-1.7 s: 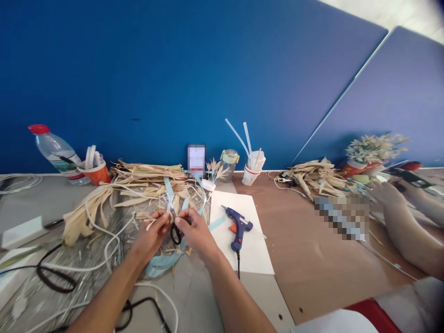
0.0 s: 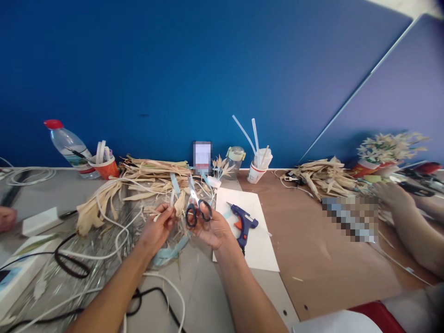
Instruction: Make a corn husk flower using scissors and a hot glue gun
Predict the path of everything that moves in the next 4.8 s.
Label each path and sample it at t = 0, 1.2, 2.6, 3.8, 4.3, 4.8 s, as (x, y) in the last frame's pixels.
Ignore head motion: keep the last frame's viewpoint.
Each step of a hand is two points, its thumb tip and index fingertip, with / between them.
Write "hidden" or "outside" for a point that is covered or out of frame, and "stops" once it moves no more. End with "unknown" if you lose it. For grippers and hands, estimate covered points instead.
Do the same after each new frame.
black-handled scissors: (196, 205) (204, 205) (191, 210) (183, 219) stops
thin pale corn husk strip: (170, 205) (171, 222) (170, 209) (160, 204) stops
left hand: (175, 207)/(172, 211) (190, 221)/(189, 223) (178, 208)/(175, 212) (167, 203)/(165, 208) stops
right hand: (199, 204)/(195, 204) (199, 210)/(201, 199) (187, 211)/(193, 199) (187, 228)/(180, 221) (183, 228)/(178, 221) (182, 229)/(177, 221)

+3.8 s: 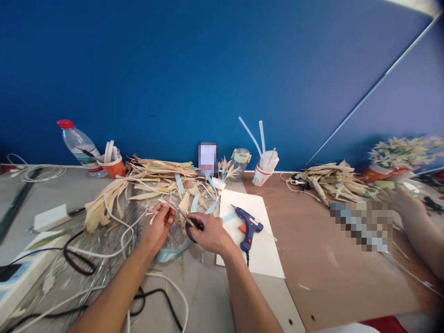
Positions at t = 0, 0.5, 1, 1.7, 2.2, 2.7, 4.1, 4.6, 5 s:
black-handled scissors: (187, 220) (186, 221) (185, 222) (185, 223) (187, 222) (197, 228) stops
right hand: (191, 229)/(184, 222) (187, 229)/(182, 222) (186, 230)/(182, 222) (186, 230)/(181, 223) (189, 227)/(184, 222) (196, 235)/(194, 231) stops

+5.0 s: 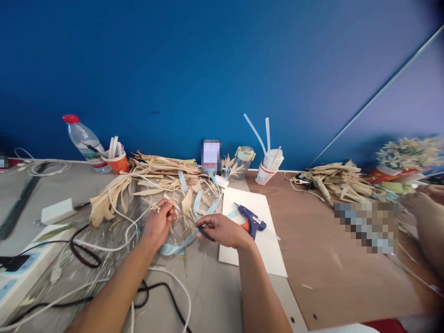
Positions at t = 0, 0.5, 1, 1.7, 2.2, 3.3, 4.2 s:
black-handled scissors: (200, 227) (203, 220) (202, 206) (198, 204) stops
thin pale corn husk strip: (169, 202) (168, 200) (179, 205) (185, 208) (184, 208) (176, 217) (192, 215)
thin pale corn husk strip: hidden hidden hidden hidden hidden (195, 204) (206, 198)
left hand: (176, 201)/(171, 207) (176, 201)/(169, 207) (187, 206)/(184, 215) (191, 210)/(188, 219) (191, 211)/(189, 219) (190, 209)/(190, 206) (194, 218)/(198, 226)
right hand: (201, 233)/(195, 230) (204, 224)/(197, 219) (203, 217)/(203, 207) (200, 218)/(196, 213) (200, 212)/(199, 212) (197, 210)/(199, 216) (210, 205)/(211, 212)

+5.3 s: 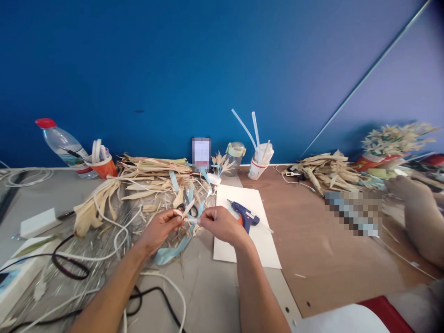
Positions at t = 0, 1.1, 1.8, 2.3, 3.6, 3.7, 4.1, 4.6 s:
thin pale corn husk strip: (194, 219) (194, 209) stops
right hand: (201, 221)/(206, 228) (191, 209)/(191, 216) (193, 210)/(191, 212) (196, 213)/(193, 216) (189, 209)/(191, 219) (190, 209)/(191, 218) (193, 210)/(186, 206) (199, 206)/(198, 209)

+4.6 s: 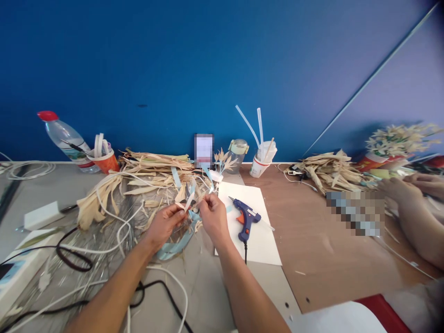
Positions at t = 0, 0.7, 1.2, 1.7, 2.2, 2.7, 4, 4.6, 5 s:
thin pale corn husk strip: (197, 203) (192, 206) (189, 209) (189, 211) (194, 202) (196, 201) (196, 203) (195, 203) (204, 197)
left hand: (187, 211)/(190, 211) (183, 215)/(188, 215) (184, 215)/(186, 216) (186, 219)/(187, 222) (186, 211)/(185, 214) (188, 212)/(186, 212) (188, 211)/(188, 212) (188, 211)/(187, 212) (184, 207)/(183, 209)
right hand: (202, 202)/(200, 205) (196, 203)/(193, 206) (195, 207)/(191, 208) (192, 210)/(186, 214) (191, 206)/(194, 213) (193, 204)/(195, 212) (194, 202)/(195, 212) (196, 201)/(198, 210) (202, 197)/(204, 202)

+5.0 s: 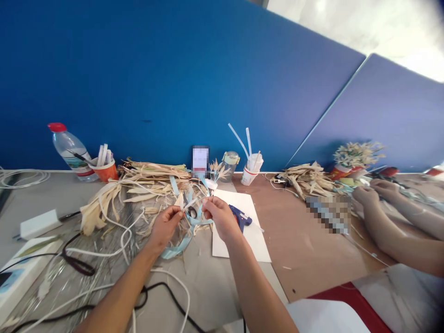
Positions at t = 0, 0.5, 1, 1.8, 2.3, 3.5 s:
thin pale corn husk strip: (205, 201) (197, 203) (190, 206) (196, 205) (198, 203) hidden
right hand: (203, 200)/(205, 206) (231, 223)/(230, 228) (189, 207)/(189, 217) (193, 208)/(193, 216) (195, 207)/(194, 216) (240, 222)/(245, 236)

